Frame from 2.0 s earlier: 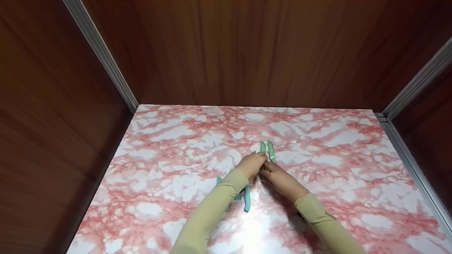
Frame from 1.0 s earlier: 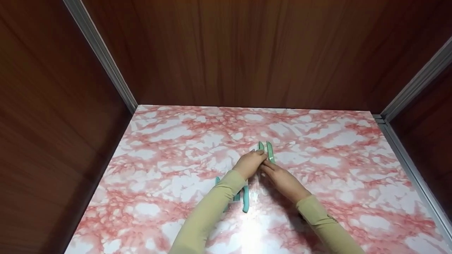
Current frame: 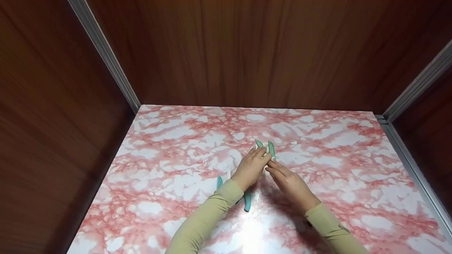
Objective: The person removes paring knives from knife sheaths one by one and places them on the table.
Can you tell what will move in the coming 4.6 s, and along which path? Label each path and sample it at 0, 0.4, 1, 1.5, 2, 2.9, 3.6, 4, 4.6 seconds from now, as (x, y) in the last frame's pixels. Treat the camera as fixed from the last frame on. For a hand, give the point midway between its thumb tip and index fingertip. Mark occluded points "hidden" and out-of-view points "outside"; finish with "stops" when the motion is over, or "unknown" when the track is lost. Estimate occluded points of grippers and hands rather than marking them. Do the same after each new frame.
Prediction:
green-handled paring knife: (268, 164) (270, 168) (273, 173) (274, 177) (276, 179) (276, 185) stops
green knife sheath: (260, 146) (254, 153) (248, 162) hidden hidden (267, 183) stops
left hand: (269, 158) (269, 164) (271, 169) (269, 174) (272, 178) (277, 181) stops
right hand: (273, 170) (275, 175) (282, 181) (289, 182) (290, 183) (282, 182) stops

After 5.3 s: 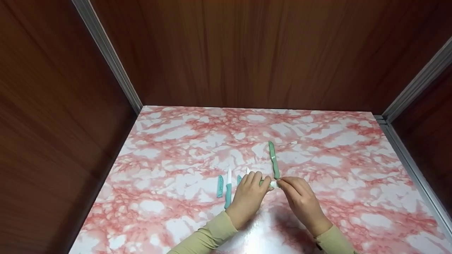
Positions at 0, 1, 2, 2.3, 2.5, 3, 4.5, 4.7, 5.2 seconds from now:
green-handled paring knife: (277, 184) (277, 185) (278, 186) (279, 186) (279, 186) (279, 186) (289, 185) (289, 184) (286, 188)
green knife sheath: (262, 183) (260, 183) (260, 184) (259, 184) (258, 184) (258, 184) (254, 185) (253, 186) (252, 190)
left hand: (273, 182) (272, 184) (272, 185) (271, 184) (270, 185) (269, 185) (262, 184) (259, 183) (252, 187)
right hand: (283, 182) (284, 183) (284, 184) (285, 183) (285, 184) (284, 183) (293, 183) (293, 182) (287, 186)

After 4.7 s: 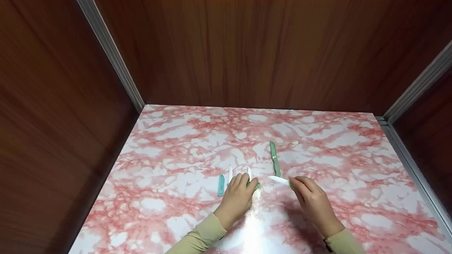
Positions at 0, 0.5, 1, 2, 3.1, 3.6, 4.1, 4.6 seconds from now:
green-handled paring knife: (290, 183) (286, 187) (281, 190) (274, 195) (265, 199) (260, 200) (248, 203) (230, 196)
green knife sheath: (254, 185) (253, 189) (251, 192) (247, 195) (246, 195) (243, 195) (223, 192) (207, 189)
left hand: (260, 182) (253, 186) (255, 191) (256, 194) (251, 189) (247, 188) (227, 185) (211, 183)
right hand: (294, 181) (288, 186) (281, 189) (273, 191) (265, 192) (261, 193) (250, 198) (234, 190)

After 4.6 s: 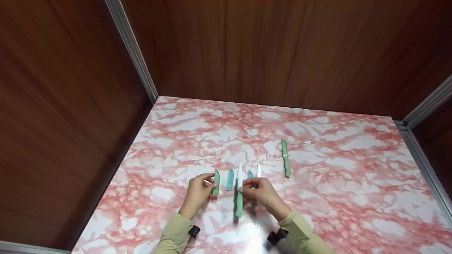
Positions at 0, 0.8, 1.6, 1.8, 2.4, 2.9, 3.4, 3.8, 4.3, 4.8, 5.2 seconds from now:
green-handled paring knife: (239, 191) (224, 181) (217, 178) (217, 178) (216, 179) (216, 180) (215, 180) (215, 180) (216, 180) (220, 179) (220, 179)
left hand: (220, 177) (214, 175) stops
right hand: (244, 185) (229, 172) (222, 171) (221, 171) (221, 172) (221, 172) (221, 171) (217, 175) (213, 184) (218, 186) (218, 186)

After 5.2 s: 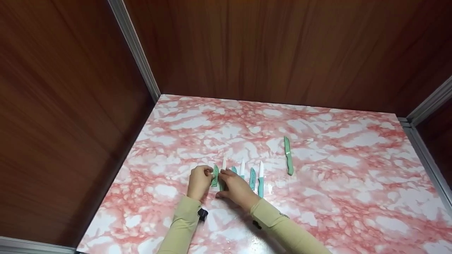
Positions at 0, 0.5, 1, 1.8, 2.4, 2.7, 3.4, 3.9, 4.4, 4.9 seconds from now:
left hand: (216, 170) (217, 170) (226, 160) (261, 153) (283, 157) (289, 152) stops
right hand: (221, 183) (226, 180) (242, 177) (280, 172) (288, 173) (288, 173) (287, 168) stops

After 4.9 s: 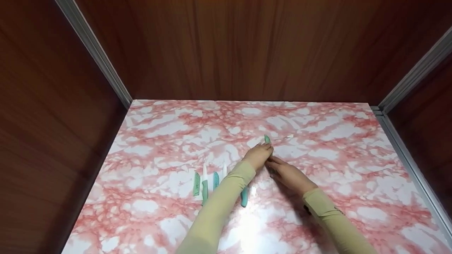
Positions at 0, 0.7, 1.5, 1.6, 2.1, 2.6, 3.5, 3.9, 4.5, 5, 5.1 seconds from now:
green-handled paring knife: (270, 157) (270, 156) (272, 156) (272, 156) (273, 154) (273, 153) (272, 156) (269, 159) (267, 168) (268, 172) (268, 174)
green knife sheath: (268, 140) (268, 141) (268, 141) (268, 141) (267, 140) (266, 137) (259, 142) (254, 149) (253, 159) hidden hidden
left hand: (272, 151) (273, 151) (276, 150) (276, 150) (276, 147) (275, 148) (274, 153) (271, 157) (268, 164) (268, 171) (269, 172)
right hand: (270, 165) (272, 166) (277, 163) (277, 162) (277, 160) (281, 163) (278, 170) (278, 171) (279, 176) (281, 180) (281, 180)

